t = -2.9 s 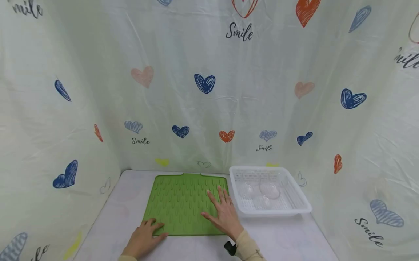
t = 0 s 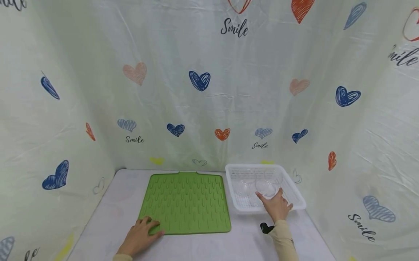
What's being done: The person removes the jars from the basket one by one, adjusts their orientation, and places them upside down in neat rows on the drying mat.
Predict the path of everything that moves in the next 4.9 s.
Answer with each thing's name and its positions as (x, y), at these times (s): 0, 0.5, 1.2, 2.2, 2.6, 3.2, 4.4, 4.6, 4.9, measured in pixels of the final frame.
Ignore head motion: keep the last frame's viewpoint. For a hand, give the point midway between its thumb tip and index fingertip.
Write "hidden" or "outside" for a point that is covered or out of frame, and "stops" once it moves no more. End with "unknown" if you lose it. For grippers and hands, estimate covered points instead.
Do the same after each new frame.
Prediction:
clear plastic jar: (263, 192) (263, 192) (264, 190) (264, 184) (259, 182) (240, 180) (217, 189) stops
left hand: (158, 231) (158, 231) (158, 231) (157, 231) (157, 231) (157, 231) (169, 184) (181, 182) (196, 188)
right hand: (269, 193) (265, 195) (265, 193) (266, 186) (260, 183) (241, 181) (208, 192) stops

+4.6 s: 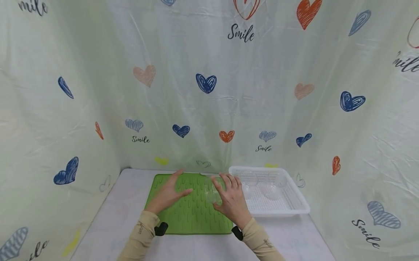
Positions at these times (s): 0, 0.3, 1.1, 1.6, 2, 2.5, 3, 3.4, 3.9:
clear plastic jar: (220, 190) (219, 190) (216, 191) (212, 189) stops
left hand: (185, 181) (200, 187) (206, 191) (202, 189) (198, 188) stops
right hand: (211, 193) (210, 193) (207, 196) (209, 195) (228, 179) (244, 168) (234, 175) (229, 178) (223, 181)

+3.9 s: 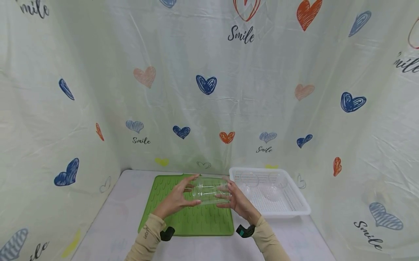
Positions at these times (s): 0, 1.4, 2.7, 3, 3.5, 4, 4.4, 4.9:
clear plastic jar: (211, 190) (213, 191) (215, 177) (206, 170) (192, 163) (179, 166) (172, 170) (165, 178)
left hand: (197, 190) (179, 184) (158, 239) stops
right hand: (224, 182) (224, 183) (226, 169) (216, 161) (198, 156) (180, 162) (170, 166) (161, 173)

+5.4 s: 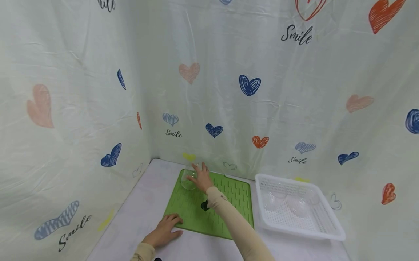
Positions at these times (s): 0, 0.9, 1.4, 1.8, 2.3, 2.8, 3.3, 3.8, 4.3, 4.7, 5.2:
left hand: (180, 233) (182, 225) stops
right hand: (187, 172) (197, 170) (209, 171) (216, 173) (227, 176) (253, 181) (282, 189) (304, 197) (300, 195) (294, 193) (285, 197)

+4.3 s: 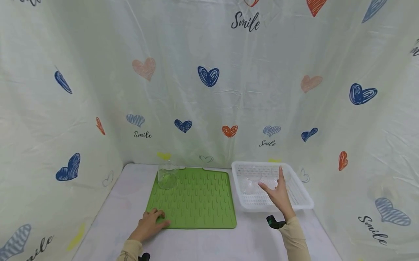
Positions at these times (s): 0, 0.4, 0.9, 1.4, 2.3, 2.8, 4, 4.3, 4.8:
clear plastic jar: (250, 181) (250, 181) (250, 181) (250, 181) (250, 181) (253, 176) (259, 165) (260, 163) (251, 165)
right hand: (270, 177) (266, 176) (260, 181) (255, 181) (250, 180) (252, 180) (260, 168) (262, 166) (252, 165)

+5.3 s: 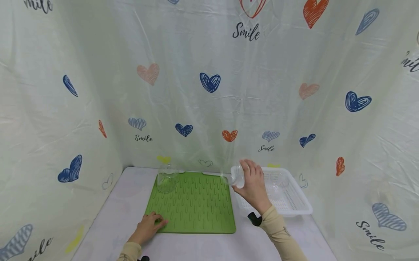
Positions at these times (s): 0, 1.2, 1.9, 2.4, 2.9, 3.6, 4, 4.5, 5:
clear plastic jar: (236, 178) (224, 184) (223, 185) (221, 184) (220, 184) (218, 183) stops
left hand: (162, 225) (162, 211) (192, 175) (211, 180) (208, 179) (205, 180) (203, 179) (203, 180) (199, 179)
right hand: (235, 175) (221, 184) (218, 184) (214, 186) (213, 186) (238, 164) (231, 170) (227, 173) (225, 172)

